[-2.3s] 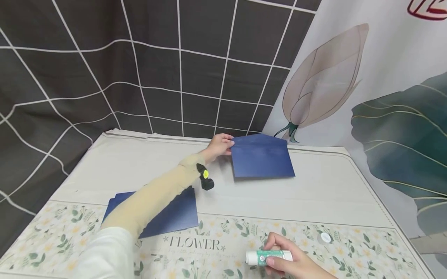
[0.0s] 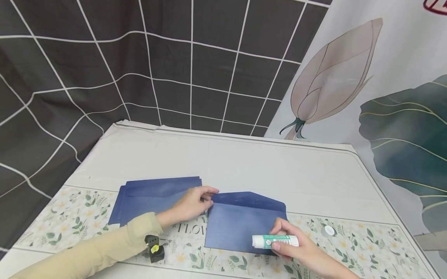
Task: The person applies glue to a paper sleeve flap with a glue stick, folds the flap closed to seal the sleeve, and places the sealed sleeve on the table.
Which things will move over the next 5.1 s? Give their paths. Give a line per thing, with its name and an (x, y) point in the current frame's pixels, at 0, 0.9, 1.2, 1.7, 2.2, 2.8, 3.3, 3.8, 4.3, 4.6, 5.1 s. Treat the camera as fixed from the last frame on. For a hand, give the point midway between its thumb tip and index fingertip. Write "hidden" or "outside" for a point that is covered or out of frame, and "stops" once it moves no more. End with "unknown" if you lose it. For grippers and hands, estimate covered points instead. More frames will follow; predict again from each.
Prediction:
white and green glue stick: (275, 242) (262, 213) (241, 203) (222, 196) (219, 196) (221, 196) (223, 196) (232, 197) (244, 200) (253, 201) (268, 203)
left hand: (219, 197) (233, 251) (234, 252) (234, 252) (235, 254) (236, 259) stops
right hand: (276, 244) (259, 211) (237, 202) (220, 197) (214, 200) (219, 199) (222, 199) (231, 200) (243, 201) (252, 203) (266, 204)

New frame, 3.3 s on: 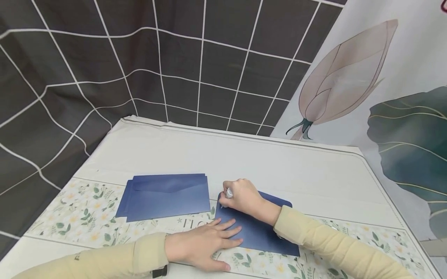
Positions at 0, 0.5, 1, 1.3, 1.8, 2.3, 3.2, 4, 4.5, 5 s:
white and green glue stick: (228, 194) (238, 196) (250, 199) (259, 200) (273, 203) (288, 206) (300, 208) (264, 197) (227, 194) (227, 197)
right hand: (227, 196) (236, 198) (248, 200) (257, 202) (272, 204) (287, 207) (299, 207) (263, 195) (225, 195) (225, 198)

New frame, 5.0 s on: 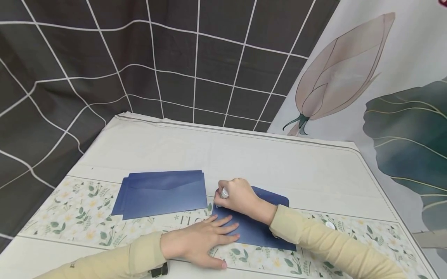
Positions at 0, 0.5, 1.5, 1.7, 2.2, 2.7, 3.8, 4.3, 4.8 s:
white and green glue stick: (223, 194) (227, 195) (256, 202) (261, 203) (277, 206) (292, 208) (306, 194) (275, 177) (260, 173)
right hand: (222, 195) (225, 197) (253, 204) (260, 205) (275, 208) (290, 209) (307, 192) (276, 177) (261, 172)

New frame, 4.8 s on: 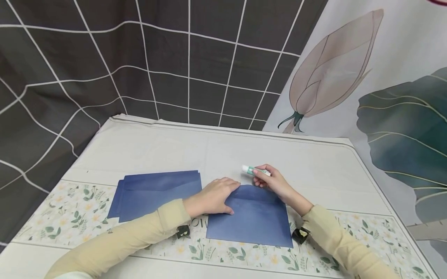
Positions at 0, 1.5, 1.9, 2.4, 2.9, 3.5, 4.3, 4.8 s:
white and green glue stick: (256, 171) (252, 192) (251, 194) (254, 195) (253, 196) (254, 196) (275, 199) (275, 198)
left hand: (240, 199) (248, 225) (249, 228) (249, 230) (248, 230) (235, 224) (227, 222) (233, 224)
right hand: (257, 171) (252, 193) (251, 195) (253, 196) (252, 198) (253, 199) (274, 202) (275, 201)

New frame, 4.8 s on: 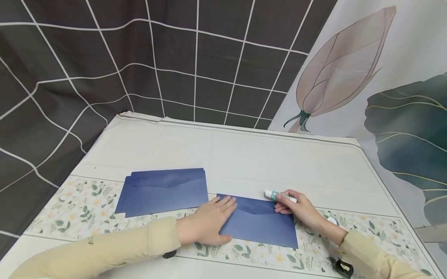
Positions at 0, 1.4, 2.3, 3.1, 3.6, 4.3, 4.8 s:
blue paper envelope: (255, 220) (255, 220) (255, 220) (254, 219) (252, 220) (205, 189) (171, 189)
white and green glue stick: (280, 197) (281, 198) (281, 199) (296, 187) (297, 190) (294, 212) (294, 220)
left hand: (238, 223) (253, 231) (235, 227) (240, 211) (239, 212) (196, 180) (165, 180)
right hand: (280, 200) (281, 201) (281, 201) (295, 189) (298, 192) (295, 214) (295, 222)

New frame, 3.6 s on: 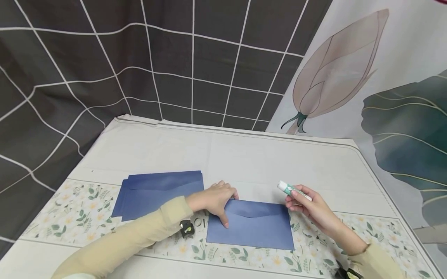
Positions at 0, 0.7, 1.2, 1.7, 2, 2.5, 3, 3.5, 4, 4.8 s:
blue paper envelope: (249, 222) (201, 191) (167, 192) stops
white and green glue stick: (294, 191) (291, 214) (290, 222) (289, 222) (285, 223) (267, 206) (256, 198) (261, 201) (258, 195) (256, 193)
left hand: (236, 214) (193, 182) (162, 182) (159, 185) (166, 181) (225, 190) (257, 199) (260, 199) (257, 196) (254, 195)
right hand: (295, 194) (292, 216) (292, 224) (291, 224) (286, 225) (270, 205) (263, 199) (269, 199) (276, 198) (271, 202)

